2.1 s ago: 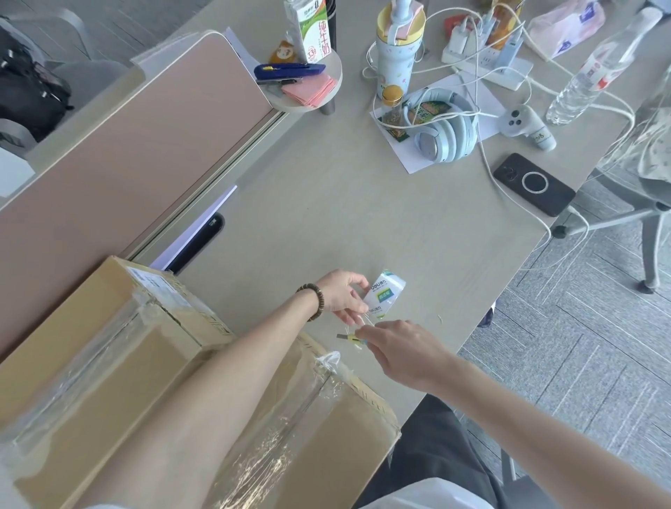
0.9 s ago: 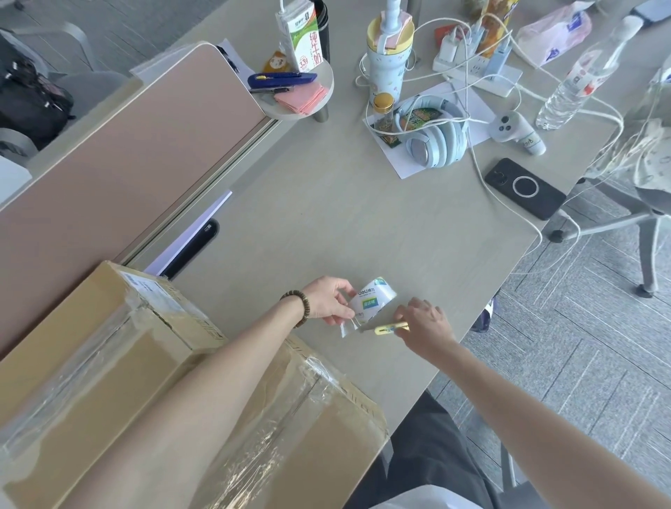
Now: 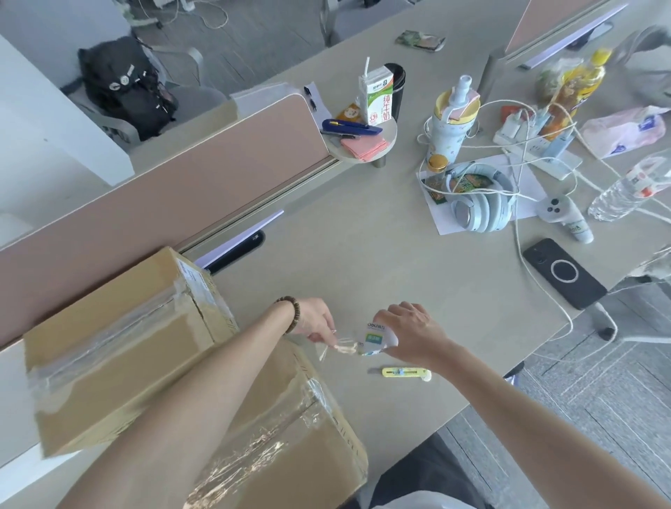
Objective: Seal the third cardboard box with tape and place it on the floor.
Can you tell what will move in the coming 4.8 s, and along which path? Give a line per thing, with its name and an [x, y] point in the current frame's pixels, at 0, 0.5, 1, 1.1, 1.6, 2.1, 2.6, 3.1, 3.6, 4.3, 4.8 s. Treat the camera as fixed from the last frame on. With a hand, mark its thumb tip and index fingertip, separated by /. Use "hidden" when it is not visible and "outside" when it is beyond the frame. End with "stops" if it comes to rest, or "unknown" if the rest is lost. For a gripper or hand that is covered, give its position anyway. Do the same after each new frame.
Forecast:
roll of clear packing tape: [379, 338] [359, 298] [303, 247] [297, 238] [273, 196] [267, 189] [264, 190] [264, 189] [270, 196] [275, 204] [274, 203]
left hand: [332, 344]/[331, 339] [309, 284]/[310, 277] [263, 195]/[261, 188] [255, 178]/[251, 167] [239, 130]/[228, 110] [225, 126]/[228, 123] [237, 135]/[225, 135] [238, 140]/[212, 135] [238, 139]/[215, 136] [230, 140]/[222, 144] [182, 225]/[171, 209]
right hand: [384, 344]/[376, 321] [355, 323]/[366, 290] [299, 242]/[312, 249] [291, 230]/[306, 236] [270, 188]/[282, 195] [261, 178]/[270, 192] [256, 178]/[271, 196] [258, 182]/[276, 198] [258, 182]/[284, 196] [260, 176]/[280, 194] [260, 177]/[269, 183]

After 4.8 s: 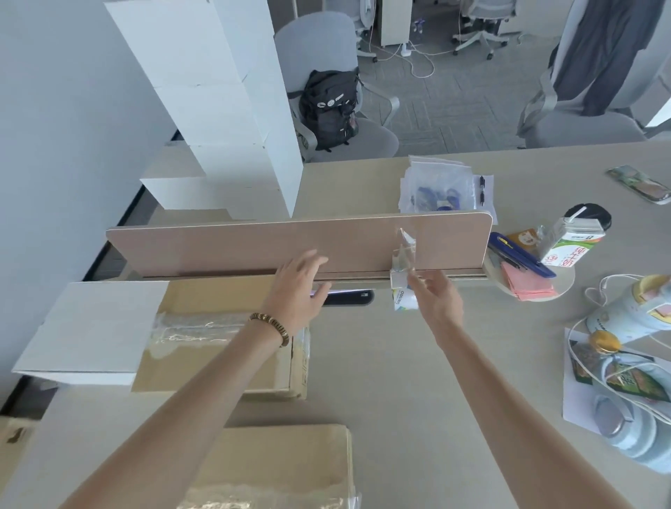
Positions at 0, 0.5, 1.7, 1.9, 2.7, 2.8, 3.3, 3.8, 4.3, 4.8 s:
brown cardboard box: [273, 477] [273, 477] [278, 494] [279, 492] [277, 495] [277, 495] [269, 503] outside outside outside
left hand: [324, 283]/[323, 263] [245, 440]/[240, 420] [212, 508]/[208, 466] [213, 508]/[209, 467] outside outside outside outside outside outside
right hand: [410, 274]/[413, 277] [369, 437]/[356, 429] outside outside outside outside outside outside outside outside

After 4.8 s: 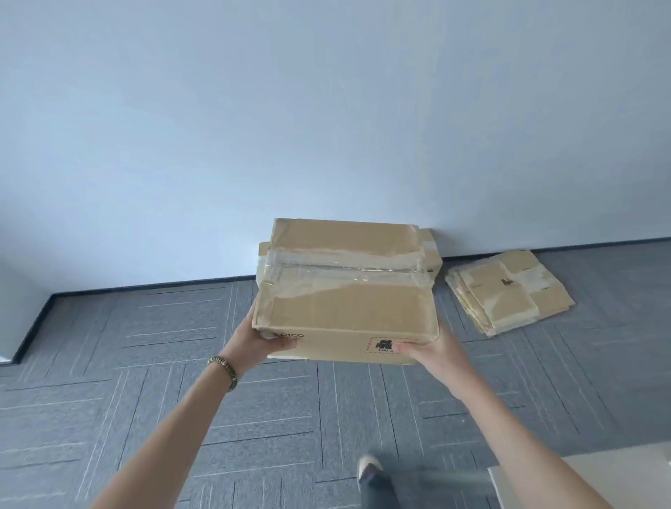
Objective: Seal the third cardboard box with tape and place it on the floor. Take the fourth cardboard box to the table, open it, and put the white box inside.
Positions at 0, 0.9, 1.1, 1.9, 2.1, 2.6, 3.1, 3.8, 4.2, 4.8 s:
brown cardboard box: [346, 289] [270, 178] [270, 194] [279, 239] [280, 240] [281, 241] [281, 239] [279, 223] [279, 223] hidden
left hand: [295, 346]/[283, 304] [245, 221]/[237, 207] [247, 231]/[241, 217] [262, 269]/[256, 259] [263, 271]/[260, 265] [265, 274]/[262, 268] [262, 274]/[256, 268] [306, 210]/[307, 207] [399, 211]/[404, 207] outside
right hand: [388, 352]/[402, 318] [299, 207]/[309, 191] [294, 222]/[305, 208] [298, 261]/[308, 250] [299, 264]/[305, 262] [302, 266]/[305, 264] [303, 262]/[313, 249] [338, 202]/[345, 201] [431, 227]/[447, 227] outside

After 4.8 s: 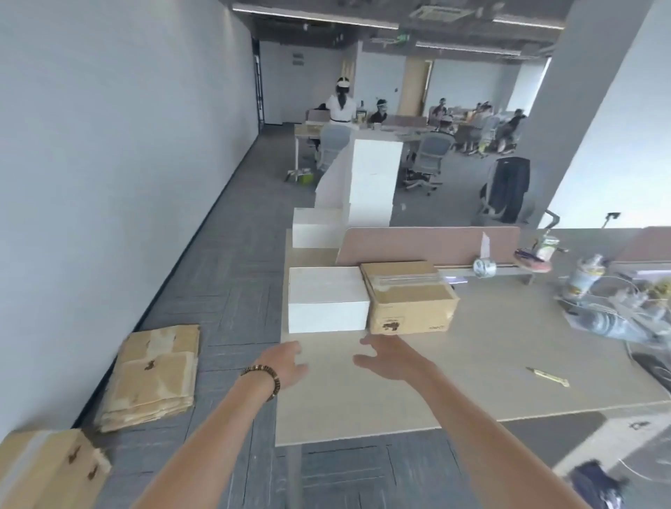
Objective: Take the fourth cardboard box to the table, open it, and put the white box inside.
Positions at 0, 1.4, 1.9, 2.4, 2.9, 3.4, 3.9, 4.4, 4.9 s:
brown cardboard box: [409, 296] [409, 296] [405, 292] [428, 302] [447, 306] [450, 317] [452, 329] [462, 335] [460, 327]
left hand: [307, 364]/[299, 351] [401, 282]/[394, 281] [395, 287]/[378, 274] [424, 300]/[399, 283] [431, 296]/[411, 290] [440, 317]/[423, 319] [456, 336]/[424, 319] [458, 333]/[434, 323] [443, 315]/[431, 300]
right hand: [356, 356]/[362, 339] [452, 282]/[453, 280] [440, 286]/[445, 285] [465, 295]/[468, 296] [489, 296]/[486, 293] [495, 311]/[492, 320] [491, 328]/[492, 312] [497, 329]/[495, 318] [492, 309]/[490, 301]

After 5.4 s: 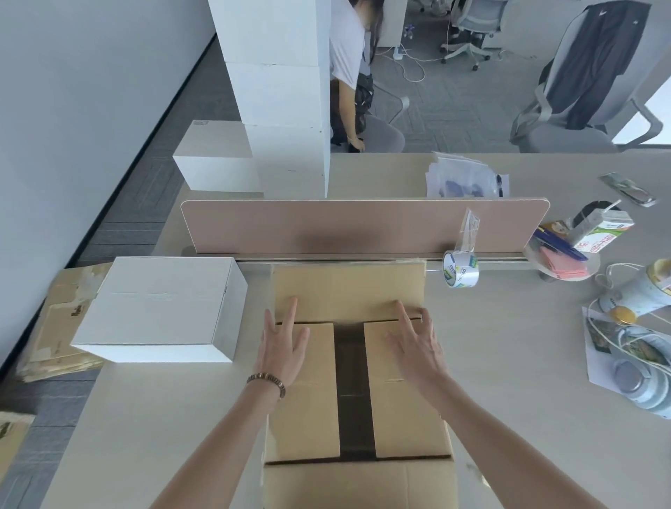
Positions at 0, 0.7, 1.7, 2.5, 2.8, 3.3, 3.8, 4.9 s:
brown cardboard box: [354, 388] [352, 389] [352, 394] [349, 386] [349, 387] [352, 390] [363, 366] [363, 366]
left hand: [306, 327]/[294, 299] [308, 321]/[297, 307] [265, 382]/[277, 347] [287, 402]/[261, 359] [270, 408]/[260, 359] [288, 388]/[261, 362] [132, 373]/[111, 361] [115, 359]/[114, 324]
right hand: [388, 332]/[399, 303] [379, 330]/[398, 309] [406, 387]/[398, 351] [422, 396]/[443, 357] [431, 399]/[442, 359] [410, 387]/[435, 351] [225, 364]/[242, 322] [187, 351]/[213, 301]

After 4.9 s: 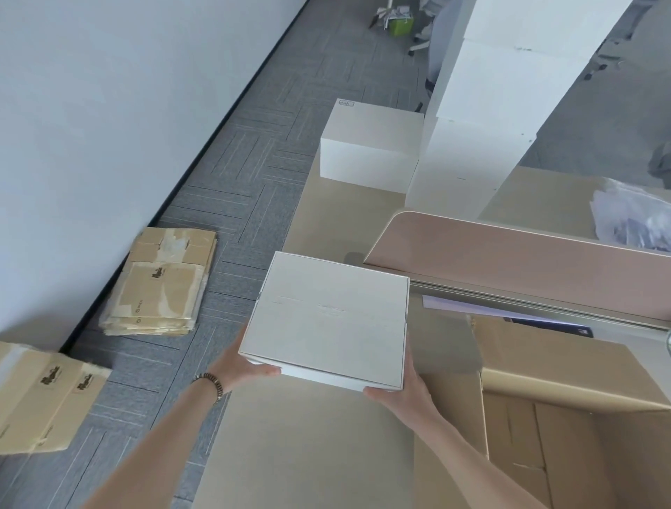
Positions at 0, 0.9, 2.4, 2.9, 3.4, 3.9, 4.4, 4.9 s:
brown cardboard box: [561, 436] [561, 436] [561, 436] [561, 436] [561, 436] [561, 436] [546, 479] [561, 489]
white box: [330, 320] [268, 317] outside outside outside outside stops
left hand: [280, 378]/[267, 329] [216, 403]/[200, 362] outside outside/[522, 490] outside/[510, 484] outside/[505, 477] [445, 494]/[413, 477] outside/[544, 467]
right hand: [369, 390]/[395, 331] [341, 390]/[358, 308] outside outside outside outside outside outside

